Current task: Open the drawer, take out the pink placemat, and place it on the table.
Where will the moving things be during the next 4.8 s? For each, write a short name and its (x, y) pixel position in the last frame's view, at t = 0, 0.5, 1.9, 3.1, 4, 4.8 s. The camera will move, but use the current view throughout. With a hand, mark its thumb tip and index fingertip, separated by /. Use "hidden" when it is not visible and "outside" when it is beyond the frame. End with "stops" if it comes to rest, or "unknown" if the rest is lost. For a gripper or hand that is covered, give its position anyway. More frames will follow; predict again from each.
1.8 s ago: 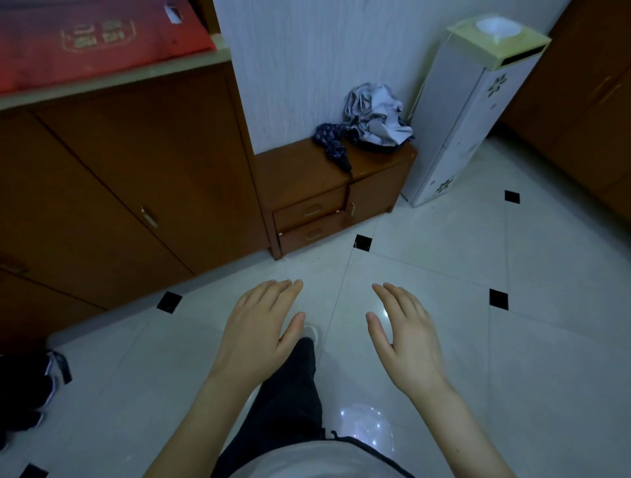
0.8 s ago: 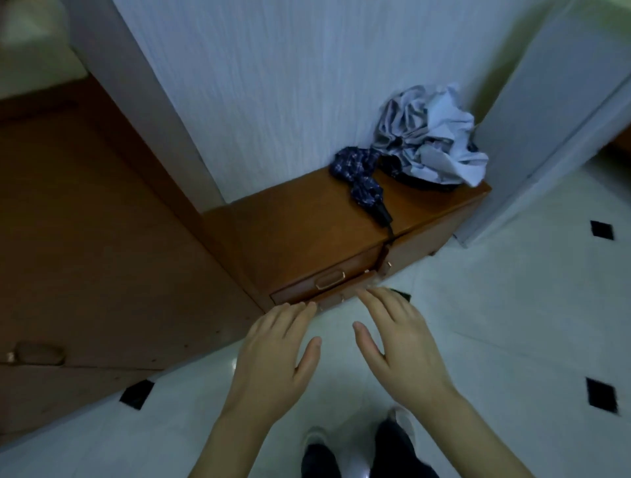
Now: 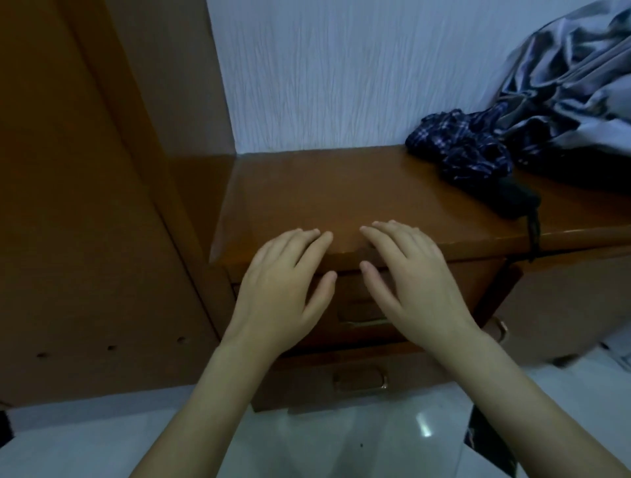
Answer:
wooden drawer with white interior: (357, 306) (357, 306) (368, 345) (430, 432) outside outside
pink floral placemat: hidden hidden (341, 305) (341, 305) (384, 364) (374, 361)
left hand: (330, 269)/(326, 234) (337, 252)/(330, 218) (396, 396)/(411, 384) (468, 452)/(440, 427) (470, 445)/(468, 455) (446, 437)/(439, 455)
right hand: (365, 262)/(363, 230) (352, 253)/(352, 216) (353, 253)/(350, 215) (359, 255)/(352, 216) (358, 253)/(352, 216) (425, 370)/(408, 357)

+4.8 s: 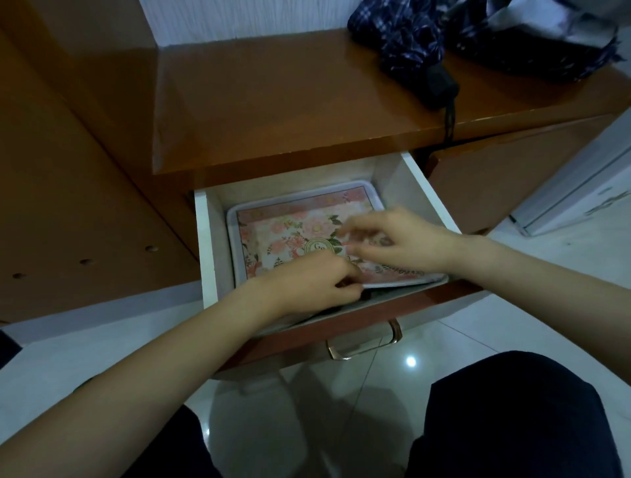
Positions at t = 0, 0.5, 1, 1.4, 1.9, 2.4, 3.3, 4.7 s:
pink floral placemat: (317, 246) (316, 243) (314, 244) (314, 242) (316, 245) (315, 244) (318, 214) hidden
left hand: (362, 285)/(357, 297) (350, 262)/(339, 277) (348, 282)/(351, 260) (348, 280)/(349, 272) (358, 302)/(354, 274) (348, 279)/(345, 283) (285, 173)/(290, 178) unknown
right hand: (348, 244)/(338, 237) (372, 298)/(362, 281) (359, 256)/(359, 254) (375, 302)/(363, 277) (367, 274)/(369, 268) (365, 268)/(371, 269) (383, 231)/(348, 205) unknown

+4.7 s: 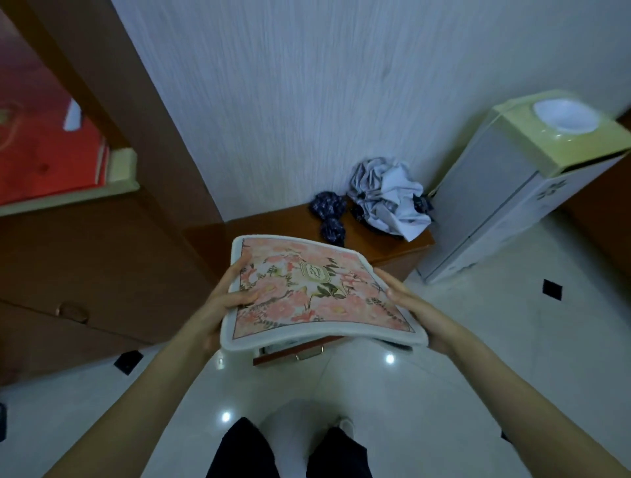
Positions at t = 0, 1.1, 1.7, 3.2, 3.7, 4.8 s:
pink floral placemat: (314, 283) outside hidden hidden hidden hidden
left hand: (260, 299)/(257, 257) outside unknown
right hand: (380, 292)/(371, 272) outside unknown

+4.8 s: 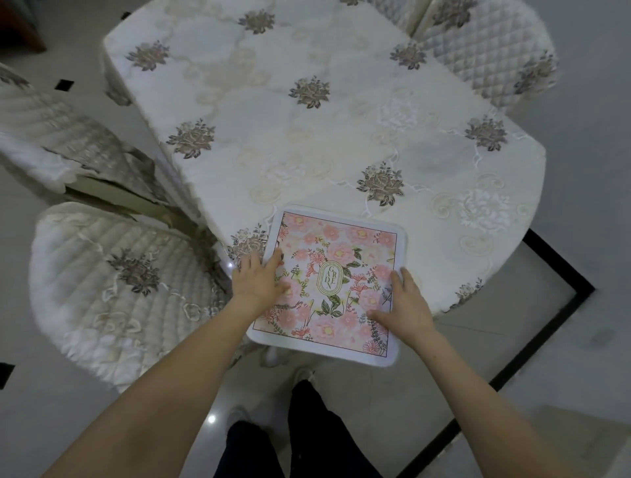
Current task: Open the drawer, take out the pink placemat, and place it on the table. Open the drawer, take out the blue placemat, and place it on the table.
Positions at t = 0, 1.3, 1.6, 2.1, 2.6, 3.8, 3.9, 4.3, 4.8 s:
left hand: (287, 279)/(278, 250) outside outside outside outside outside outside outside outside
right hand: (367, 310)/(394, 271) outside outside outside outside outside outside outside outside

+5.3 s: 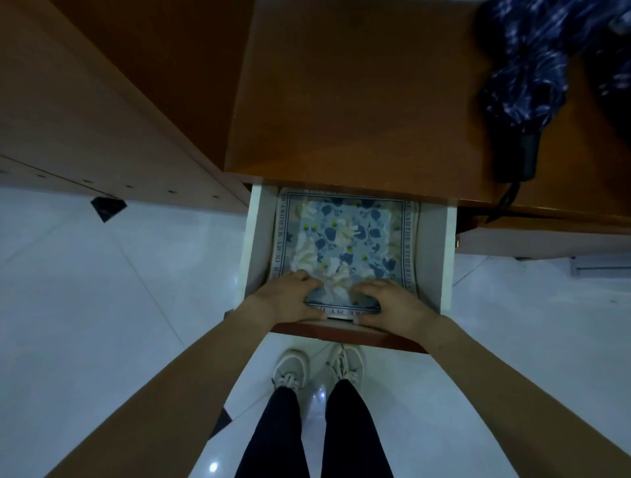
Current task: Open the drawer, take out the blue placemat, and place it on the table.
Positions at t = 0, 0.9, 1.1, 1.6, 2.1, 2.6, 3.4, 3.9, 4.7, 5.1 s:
blue floral placemat: (342, 252) (342, 245) (343, 244) (340, 242) (328, 260) (331, 288) hidden hidden hidden hidden
left hand: (327, 313)/(325, 278) (307, 298)/(318, 285) (324, 288)/(323, 276) (295, 247)/(294, 227) (274, 273)/(285, 229) (232, 320)/(250, 246) unknown
right hand: (351, 317)/(348, 283) (349, 312)/(348, 288) (365, 295)/(342, 271) (392, 310)/(369, 267) (384, 298)/(381, 289) (416, 345)/(416, 280) unknown

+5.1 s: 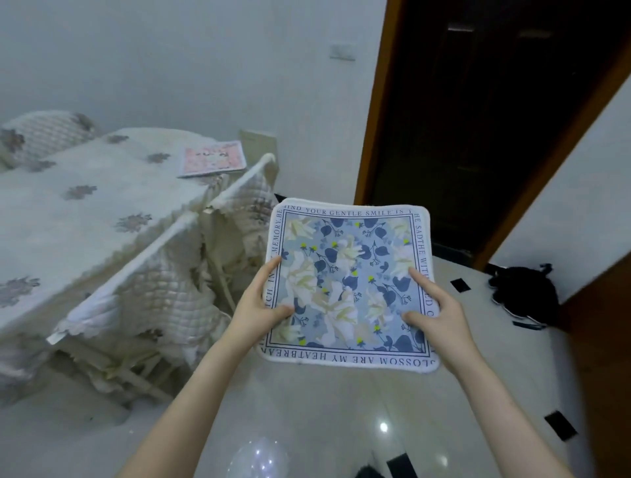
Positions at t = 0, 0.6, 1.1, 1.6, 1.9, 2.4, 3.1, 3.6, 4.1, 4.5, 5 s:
blue floral placemat: (349, 283) (328, 174) (298, 137) (278, 110) (267, 106) (232, 121) (216, 143) (216, 148) (216, 148) (216, 144) (215, 139)
left hand: (292, 309)/(284, 258) (298, 195)/(290, 171) (277, 155)/(270, 139) (263, 124)/(255, 111) (260, 119)/(249, 111) (237, 134)/(223, 128) (228, 153)/(212, 153) (229, 155)/(214, 161) (230, 156)/(217, 164) (228, 153)/(215, 157) (224, 147)/(213, 147)
right hand: (405, 315)/(410, 266) (366, 189)/(360, 165) (326, 143)/(324, 129) (300, 113)/(297, 102) (286, 105)/(280, 96) (242, 116)/(232, 109) (224, 137)/(213, 133) (224, 140)/(211, 139) (221, 139)/(210, 140) (218, 134)/(208, 134) (218, 129)/(206, 131)

